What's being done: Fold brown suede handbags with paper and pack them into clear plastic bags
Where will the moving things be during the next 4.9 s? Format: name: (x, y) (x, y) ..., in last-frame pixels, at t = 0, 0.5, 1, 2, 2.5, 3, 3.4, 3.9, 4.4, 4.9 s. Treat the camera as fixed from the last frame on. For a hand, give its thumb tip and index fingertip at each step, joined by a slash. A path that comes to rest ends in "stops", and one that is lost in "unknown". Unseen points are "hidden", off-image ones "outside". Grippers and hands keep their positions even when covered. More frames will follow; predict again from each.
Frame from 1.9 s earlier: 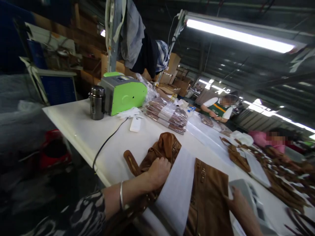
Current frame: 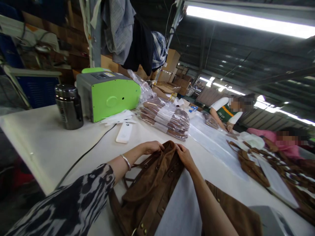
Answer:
brown suede handbag with white paper band: (178, 211) (180, 205) (180, 200) (181, 216) (177, 220) (169, 215) (167, 213) (167, 206) (161, 203) (154, 211)
left hand: (160, 155)/(166, 155) (163, 150)/(166, 148) (165, 142)/(164, 145) (176, 146)/(173, 144) (175, 148)/(171, 149) (167, 135)/(165, 137) (172, 139)/(172, 135) (167, 156)/(167, 145) (162, 150)/(160, 139) (163, 150)/(161, 139)
right hand: (175, 145)/(172, 146) (172, 145)/(169, 148) (169, 148)/(168, 150) (179, 150)/(180, 157) (178, 152)/(177, 157) (172, 142)/(167, 150) (170, 145)/(168, 152) unknown

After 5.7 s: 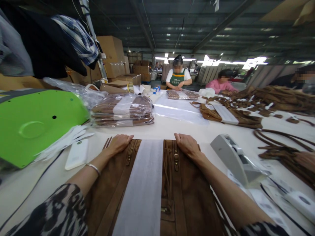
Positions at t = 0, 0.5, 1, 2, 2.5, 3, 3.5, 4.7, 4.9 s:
brown suede handbag with white paper band: (143, 195) (139, 188) (140, 188) (158, 186) (167, 202) (165, 221) (156, 202) (162, 230) outside
left hand: (130, 138)/(128, 140) (141, 129)/(142, 124) (174, 151)/(173, 142) (189, 144)/(190, 147) (216, 201)/(215, 205) (213, 232)/outside outside unknown
right hand: (176, 134)/(178, 141) (171, 138)/(170, 132) (205, 153)/(205, 153) (189, 187)/(189, 190) (214, 222)/(207, 197) unknown

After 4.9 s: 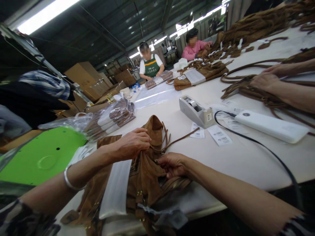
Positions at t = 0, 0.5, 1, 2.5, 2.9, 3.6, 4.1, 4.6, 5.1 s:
brown suede handbag with white paper band: (117, 180) (120, 177) (125, 170) (124, 176) (124, 176) (126, 175) (134, 174) (134, 166) (135, 167)
left hand: (144, 146)/(143, 153) (158, 176)/(160, 177) (164, 164)/(166, 165) (153, 143)/(159, 141) (160, 145)/(164, 139) (174, 151)/(167, 135) (140, 134)/(139, 128) (117, 140)/(117, 141) (116, 140)/(117, 144)
right hand: (153, 164)/(154, 166) (163, 164)/(164, 164) (170, 142)/(175, 149) (155, 138)/(160, 139) (159, 138)/(161, 136) (129, 112)/(133, 102) (162, 128)/(159, 126) (155, 126)/(159, 126) (149, 127)/(155, 130)

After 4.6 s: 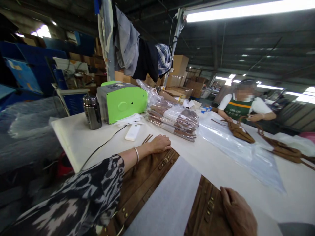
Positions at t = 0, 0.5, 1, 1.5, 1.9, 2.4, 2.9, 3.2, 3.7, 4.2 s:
brown suede handbag with white paper band: (170, 200) (169, 202) (167, 215) (178, 203) (178, 198) (175, 211) (175, 207) (177, 193) (175, 195) (182, 173)
left hand: (171, 148)/(169, 147) (170, 146)/(165, 146) (167, 144)/(161, 146) (172, 136)/(162, 142) (169, 142)/(167, 141) (176, 134)/(177, 130) (168, 147)/(169, 140) (172, 143)/(172, 137) (170, 143)/(171, 137) (168, 144)/(171, 137)
right hand: (224, 191)/(223, 193) (216, 182)/(215, 190) (220, 183)/(219, 191) (224, 175)/(226, 191) (221, 176)/(219, 175) (223, 167)/(229, 162) (221, 181)/(220, 174) (224, 172)/(225, 167) (218, 184)/(225, 178) (245, 150)/(246, 149)

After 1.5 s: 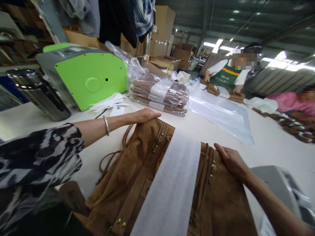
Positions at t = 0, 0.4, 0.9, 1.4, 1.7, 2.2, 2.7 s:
brown suede handbag with white paper band: (172, 180) (172, 172) (169, 183) (169, 179) (170, 167) (168, 170) (174, 148)
left hand: (161, 115)/(150, 123) (158, 121)/(156, 120) (165, 113)/(166, 107) (158, 127)/(158, 120) (162, 123)/(161, 115) (160, 122)/(160, 116) (157, 123)/(160, 116)
right hand: (213, 145)/(213, 157) (208, 144)/(206, 143) (211, 137)/(216, 131) (209, 149)/(207, 143) (212, 141)/(212, 136) (206, 152)/(211, 145) (229, 118)/(230, 116)

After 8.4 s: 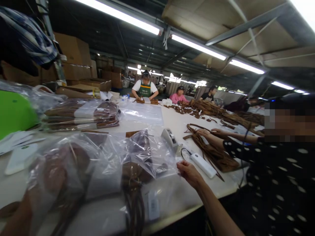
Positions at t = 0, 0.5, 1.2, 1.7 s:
clear plastic bag: (111, 164) (145, 144) (141, 157) (133, 153)
right hand: (177, 164)/(180, 166) (175, 153)/(183, 161) (164, 154)/(166, 158) (149, 142)/(157, 146)

